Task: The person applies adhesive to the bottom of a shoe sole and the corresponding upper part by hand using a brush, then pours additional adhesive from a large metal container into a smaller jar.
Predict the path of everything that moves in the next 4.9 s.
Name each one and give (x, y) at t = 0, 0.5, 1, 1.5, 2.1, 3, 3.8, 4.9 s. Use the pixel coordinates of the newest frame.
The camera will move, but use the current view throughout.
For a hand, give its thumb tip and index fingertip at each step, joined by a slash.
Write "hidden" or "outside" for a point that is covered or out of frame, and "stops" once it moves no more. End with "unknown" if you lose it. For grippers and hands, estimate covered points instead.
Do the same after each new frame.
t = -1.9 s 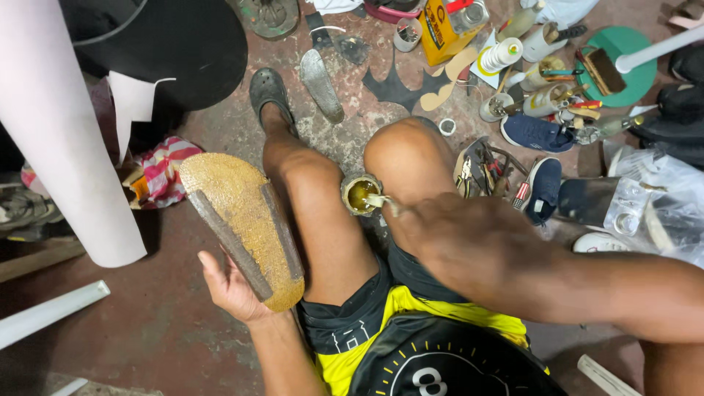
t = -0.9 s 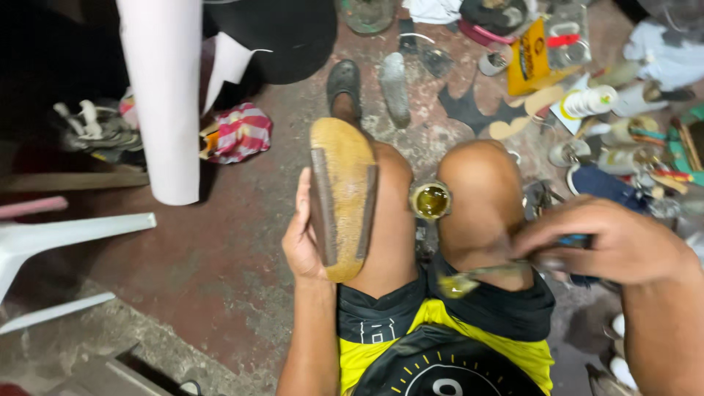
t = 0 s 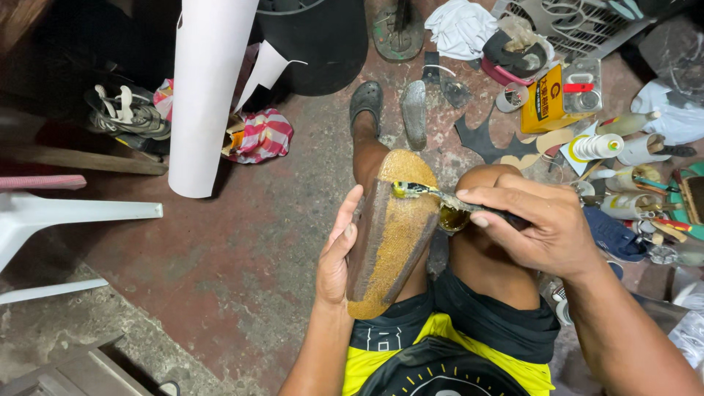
tan cork sandal sole with brown straps: (391, 233) (390, 228) (393, 231) (397, 231) (396, 231) (395, 230) (390, 220) (380, 196)
glue-coated toothbrush: (458, 202) (438, 254) (455, 198) (449, 204) (456, 193) (446, 204) (438, 230) (403, 260)
left hand: (352, 227)/(363, 188) (352, 220)/(362, 184) (353, 224)/(364, 187) (358, 224)/(365, 187) (357, 224)/(365, 187) (359, 226)/(364, 190) (352, 215)/(359, 184) (338, 194)/(348, 165)
right hand: (479, 214)/(467, 192) (457, 257)/(441, 236) (470, 207)/(465, 184) (465, 213)/(456, 194) (474, 203)/(467, 183) (462, 213)/(452, 196) (451, 242)/(439, 221) (424, 267)/(410, 249)

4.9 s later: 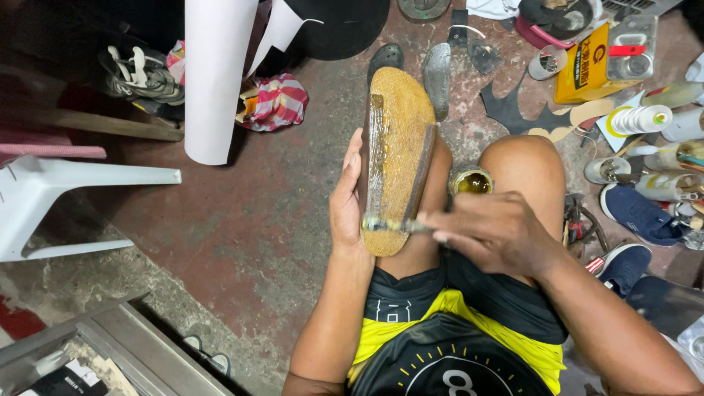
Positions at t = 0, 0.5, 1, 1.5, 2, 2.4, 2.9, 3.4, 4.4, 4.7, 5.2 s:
tan cork sandal sole with brown straps: (397, 161) (386, 152) (355, 148) (368, 153) (375, 123) (373, 122) (362, 123) (364, 129) (362, 131) (363, 134) (356, 136)
glue-coated toothbrush: (418, 227) (414, 260) (483, 227) (477, 193) (457, 224) (415, 216) (422, 226) (409, 225) (421, 235) (439, 226) (430, 226)
left hand: (353, 157)/(365, 128) (344, 148)/(360, 117) (323, 145)/(341, 120) (333, 149)/(348, 122) (338, 131)/(346, 99) (336, 133)/(336, 103) (326, 133)/(331, 104) (330, 138)/(337, 108) (326, 137)/(338, 108) (329, 139)/(344, 112) (327, 146)/(345, 119)
right hand: (440, 235)/(426, 215) (438, 255)/(421, 236) (502, 248)/(489, 221) (504, 211)/(513, 204) (500, 251)/(483, 221) (436, 243)/(423, 211) (444, 249)/(430, 221) (431, 242)/(417, 216) (447, 257)/(430, 232) (457, 250)/(444, 224) (450, 254)/(437, 231)

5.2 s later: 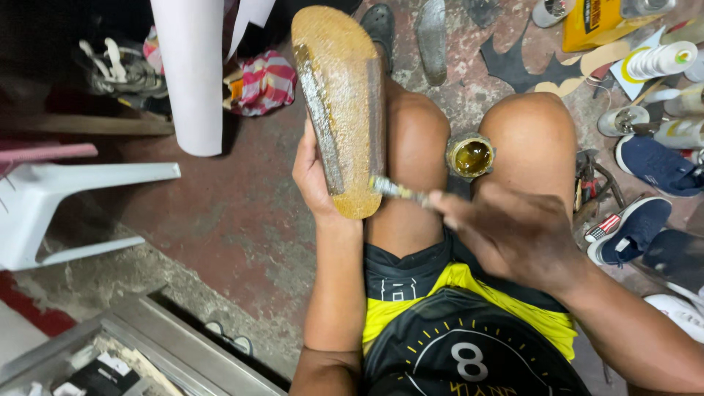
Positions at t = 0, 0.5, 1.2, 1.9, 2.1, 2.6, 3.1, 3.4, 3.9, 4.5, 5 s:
tan cork sandal sole with brown straps: (340, 110) (347, 120) (337, 144) (351, 155) (360, 150) (375, 145) (374, 143) (372, 141) (376, 146) (371, 153) (373, 157)
glue-coated toothbrush: (425, 199) (403, 222) (524, 180) (549, 196) (584, 204) (442, 176) (427, 216) (439, 173) (440, 177) (435, 202) (459, 141)
left hand: (309, 124)/(325, 92) (312, 131)/(322, 97) (300, 153)/(321, 124) (316, 159)/(343, 138) (321, 159)/(347, 137) (336, 152)/(346, 111) (336, 150)/(345, 112) (335, 150)/(347, 115) (339, 153)/(349, 113) (336, 158)/(346, 120) (341, 160)/(352, 124)
right hand: (448, 227)/(432, 204) (434, 239)/(415, 214) (536, 198)/(538, 170) (576, 193)/(554, 182) (611, 205)/(578, 191) (467, 203)/(453, 176) (452, 221)/(441, 207) (462, 197)/(449, 178) (465, 195)/(451, 176) (460, 216)/(449, 200) (476, 162)/(468, 138)

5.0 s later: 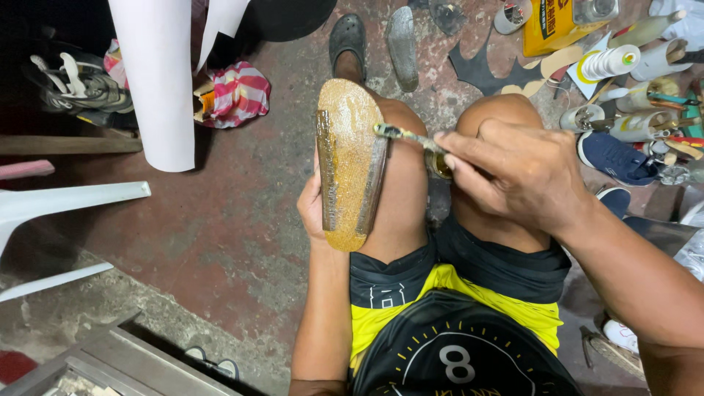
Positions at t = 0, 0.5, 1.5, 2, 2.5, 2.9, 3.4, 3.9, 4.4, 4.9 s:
tan cork sandal sole with brown straps: (350, 164) (356, 169) (325, 183) (340, 185) (352, 188) (354, 187) (358, 191) stops
glue-coated toothbrush: (433, 145) (442, 158) (502, 165) (498, 164) (452, 169) (431, 143) (435, 129) (440, 115) (446, 166) (506, 159)
left hand: (318, 168)/(326, 132) (319, 174)/(325, 129) (295, 187)/(318, 162) (303, 189)/(315, 150) (321, 183)/(331, 143) (324, 182)/(335, 139) (328, 186)/(339, 140) (332, 187)/(340, 145) (331, 188)/(336, 150) (332, 187)/(335, 150)
right hand: (450, 164)/(442, 141) (470, 173)/(457, 147) (514, 181)/(525, 170) (518, 167)/(506, 157) (474, 182)/(460, 160) (450, 162)/(442, 143) (459, 144)/(450, 125) (464, 134)/(457, 109) (464, 170)/(491, 179) (524, 169)/(502, 149)

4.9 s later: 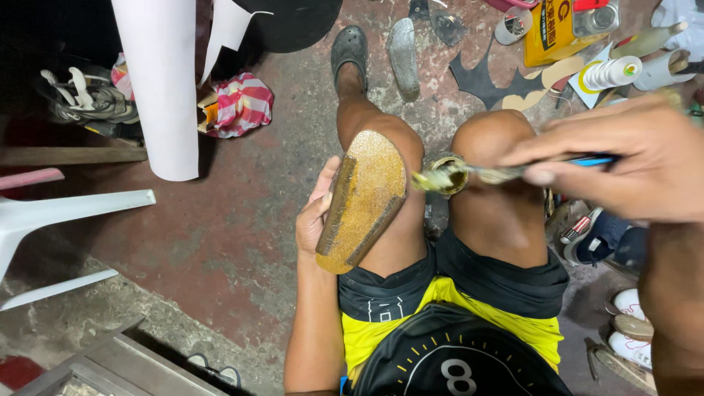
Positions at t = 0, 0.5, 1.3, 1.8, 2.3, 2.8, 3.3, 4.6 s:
glue-coated toothbrush: (508, 172) (427, 199) (405, 156) (434, 151) (409, 170) (447, 184) (448, 195) (407, 232)
right hand: (526, 182)/(504, 162) (451, 209)/(431, 190) (426, 178)/(412, 154) (458, 171)/(441, 147) (429, 188)/(414, 166) (470, 194)/(454, 174) (466, 203)/(449, 186) (427, 234)/(414, 213)

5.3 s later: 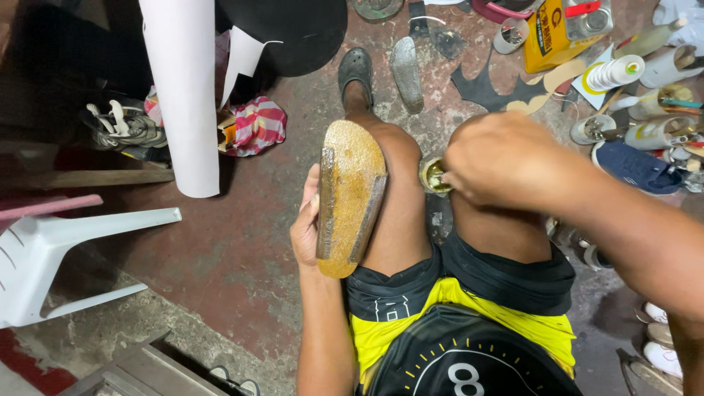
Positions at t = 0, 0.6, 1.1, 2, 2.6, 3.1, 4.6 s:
tan cork sandal sole with brown straps: (351, 198) (356, 186) (351, 175) (348, 160) (342, 149) (330, 149) (316, 128)
glue-coated toothbrush: (442, 179) (445, 175) (390, 222) (385, 179) (370, 193) (396, 184) (373, 197)
left hand: (317, 198)/(321, 164) (324, 186)/(329, 152) (316, 178)/(318, 148) (314, 164)/(313, 137) (309, 158)/(305, 133) (300, 159)/(296, 132) (286, 151)/(279, 128)
right hand: (456, 181)/(478, 171) (470, 187)/(456, 162) (411, 222)/(396, 206) (404, 198)/(394, 180) (389, 209)/(374, 189) (415, 194)/(406, 172) (400, 224)/(380, 197)

